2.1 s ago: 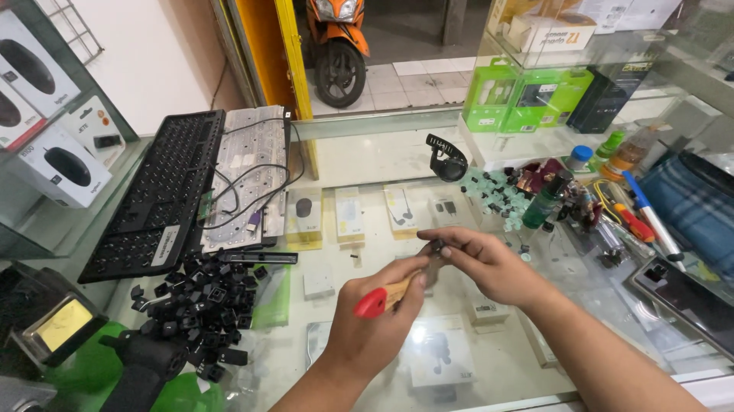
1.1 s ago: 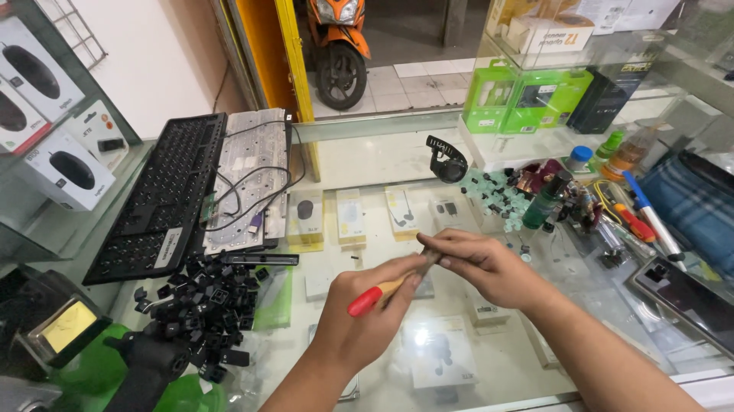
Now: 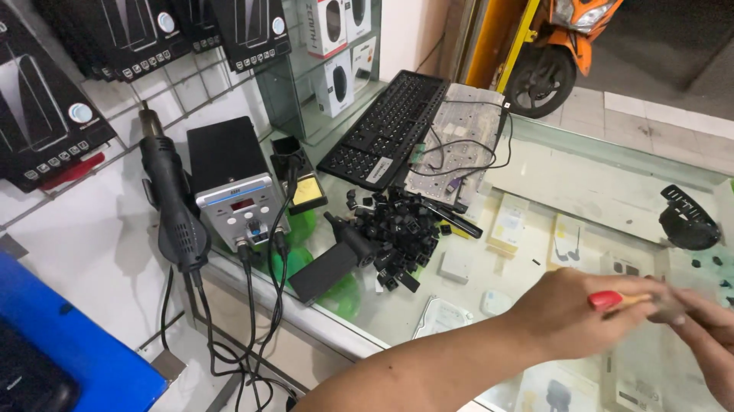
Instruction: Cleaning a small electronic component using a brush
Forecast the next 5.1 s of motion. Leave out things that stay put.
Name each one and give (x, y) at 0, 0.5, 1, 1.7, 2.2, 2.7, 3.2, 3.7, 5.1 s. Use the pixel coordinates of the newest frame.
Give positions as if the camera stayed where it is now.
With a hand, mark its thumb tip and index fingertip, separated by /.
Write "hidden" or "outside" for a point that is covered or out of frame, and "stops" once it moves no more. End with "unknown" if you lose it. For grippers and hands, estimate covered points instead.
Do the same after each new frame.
wooden brush with red-tipped handle: (632, 301) (601, 276) (583, 276) (574, 270) (582, 274) (596, 285) (635, 323) (642, 327) (647, 330)
small black keycap: (677, 317) (464, 297) hidden hidden hidden hidden hidden hidden hidden
small black keycap: hidden hidden hidden hidden outside (687, 304) (664, 291) (679, 304) (680, 307)
left hand: (639, 307)/(672, 289) (590, 291)/(623, 255) (570, 272)/(609, 253) (598, 275)/(613, 260) (605, 276)/(618, 264) (629, 290)/(651, 271) (659, 324)/(677, 310) (670, 327)/(700, 308) (682, 326)/(707, 306)
right hand: (673, 312)/(655, 288) (478, 310)/(462, 288) (404, 244)/(392, 240) outside outside (705, 313)/(691, 288) (672, 296)/(659, 285) (686, 301)/(666, 284) (688, 307)/(668, 293)

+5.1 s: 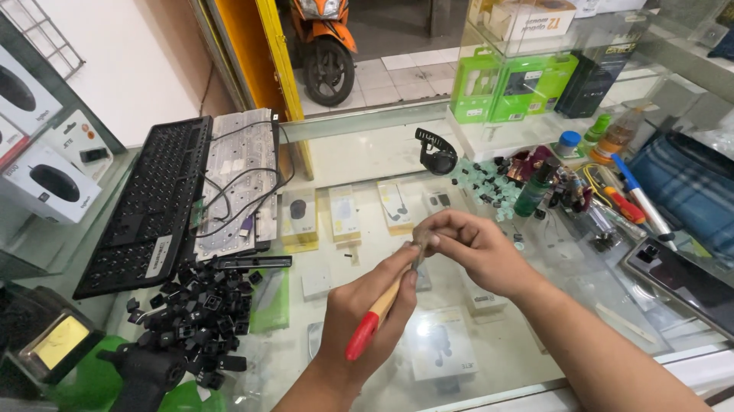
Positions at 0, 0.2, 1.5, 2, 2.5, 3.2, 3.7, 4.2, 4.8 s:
wooden brush with red-tipped handle: (388, 295) (373, 298) (396, 295) (381, 292) (374, 287) (381, 293) (370, 258) (388, 235) (363, 242)
small black keycap: (427, 241) (424, 242) (426, 234) (433, 237) (429, 238) (426, 245) (453, 217) (377, 301) hidden
left hand: (406, 276)/(413, 249) (395, 275)/(396, 243) (413, 280)/(422, 263) (400, 276)/(402, 247) (395, 269)/(402, 251) (409, 277)/(414, 250) (383, 262)/(394, 235) (384, 239)/(389, 204) (374, 233)/(375, 209)
right hand: (429, 239)/(417, 234) (428, 240)/(416, 234) (435, 233)/(428, 225) (434, 235)/(425, 227) (435, 240)/(420, 225) (436, 249)/(416, 232) (458, 220)/(441, 213) (386, 304)/(361, 285) (240, 364)/(205, 359)

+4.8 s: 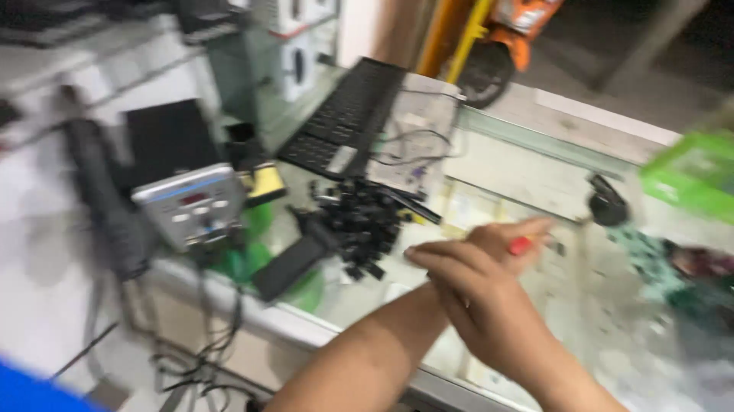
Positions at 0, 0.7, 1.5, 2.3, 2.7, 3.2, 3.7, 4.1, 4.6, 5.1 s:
wooden brush with red-tipped handle: (526, 243) (521, 242) (556, 266) (591, 281) (605, 286) (583, 267) (579, 273) (583, 261) (589, 276) (590, 266)
small black keycap: hidden (730, 321) (571, 256) (601, 259) (611, 256) (605, 261) (602, 263) (604, 263) (608, 265) (630, 264)
left hand: (545, 241)/(557, 221) (551, 241)/(555, 232) (577, 275)/(586, 258) (609, 283)/(622, 264) (624, 283)/(647, 267) (613, 267)/(624, 259) (613, 272)/(622, 264) (619, 263)/(629, 253) (626, 278)/(642, 270) (631, 268)/(644, 252)
right hand: (437, 275)/(410, 256) (716, 325)/(716, 313) (574, 262)/(573, 238) (603, 264)/(605, 242) (609, 262)/(604, 242) (612, 263)/(600, 248) (611, 264)/(599, 249) (616, 266)/(602, 251) (619, 267)/(606, 251) (638, 267)/(627, 248)

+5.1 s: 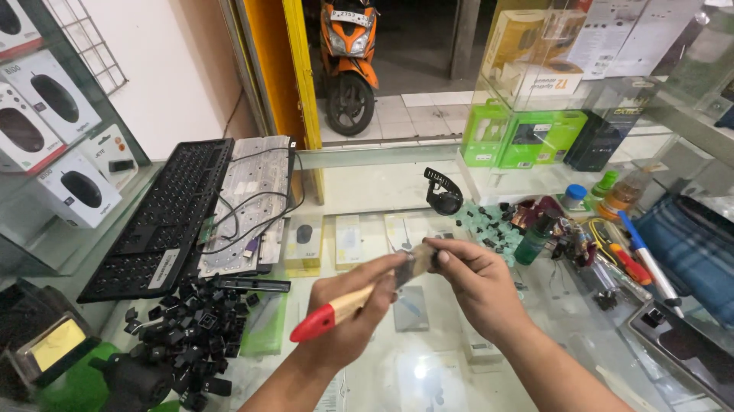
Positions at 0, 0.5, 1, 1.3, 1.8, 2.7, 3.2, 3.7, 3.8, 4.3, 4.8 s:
wooden brush with red-tipped handle: (360, 296) (391, 278) (366, 286) (352, 290) (375, 308) (369, 307) (363, 324) (353, 305) (372, 308) (367, 295) (399, 265)
small black keycap: (435, 257) (412, 267) (421, 263) (427, 261) (430, 269) (438, 264) (432, 266) (424, 263) (424, 266) (423, 266) (348, 357)
left hand: (392, 283)/(402, 259) (499, 290)/(517, 272) (557, 293)/(570, 283) (378, 274)/(387, 257) (401, 300)/(413, 276) (394, 298)/(403, 282) (391, 299)/(401, 276) (385, 293)/(397, 275) (395, 297)/(407, 277) (391, 283)/(402, 262) (406, 280)/(413, 261)
right hand: (440, 258)/(428, 244) (414, 275)/(408, 253) (438, 271)/(421, 236) (429, 268)/(438, 223) (432, 276)/(451, 219) (445, 268)/(447, 231) (438, 271)/(437, 246) (431, 277)/(444, 229) (429, 278)/(444, 229) (433, 269)/(442, 224) (360, 364)/(341, 340)

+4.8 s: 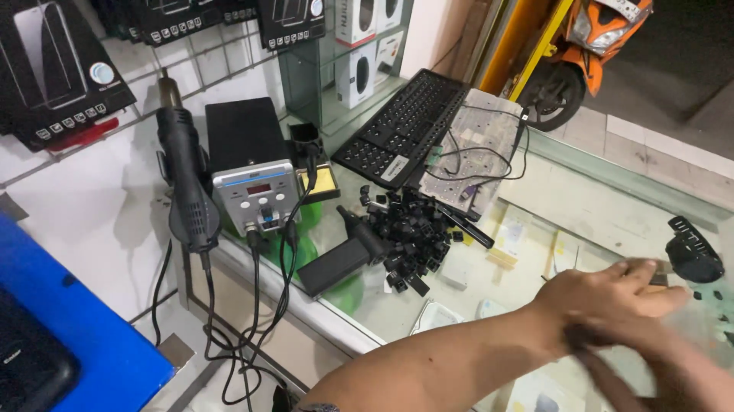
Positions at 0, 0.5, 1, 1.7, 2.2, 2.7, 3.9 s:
wooden brush with red-tipped handle: (654, 292) (642, 315) (633, 314) (629, 309) (639, 312) (650, 321) (674, 347)
small black keycap: hidden hidden hidden hidden outside outside (714, 327)
left hand: (652, 310)/(678, 298) (623, 308)/(653, 295) (640, 311)/(661, 298) (646, 312)/(668, 296) (659, 315)/(678, 299) (674, 323)/(699, 306) (706, 348)/outside
right hand: (582, 349)/(581, 319) (402, 221)/(391, 210) (643, 392)/(634, 368) outside outside outside (713, 331)/(700, 319)

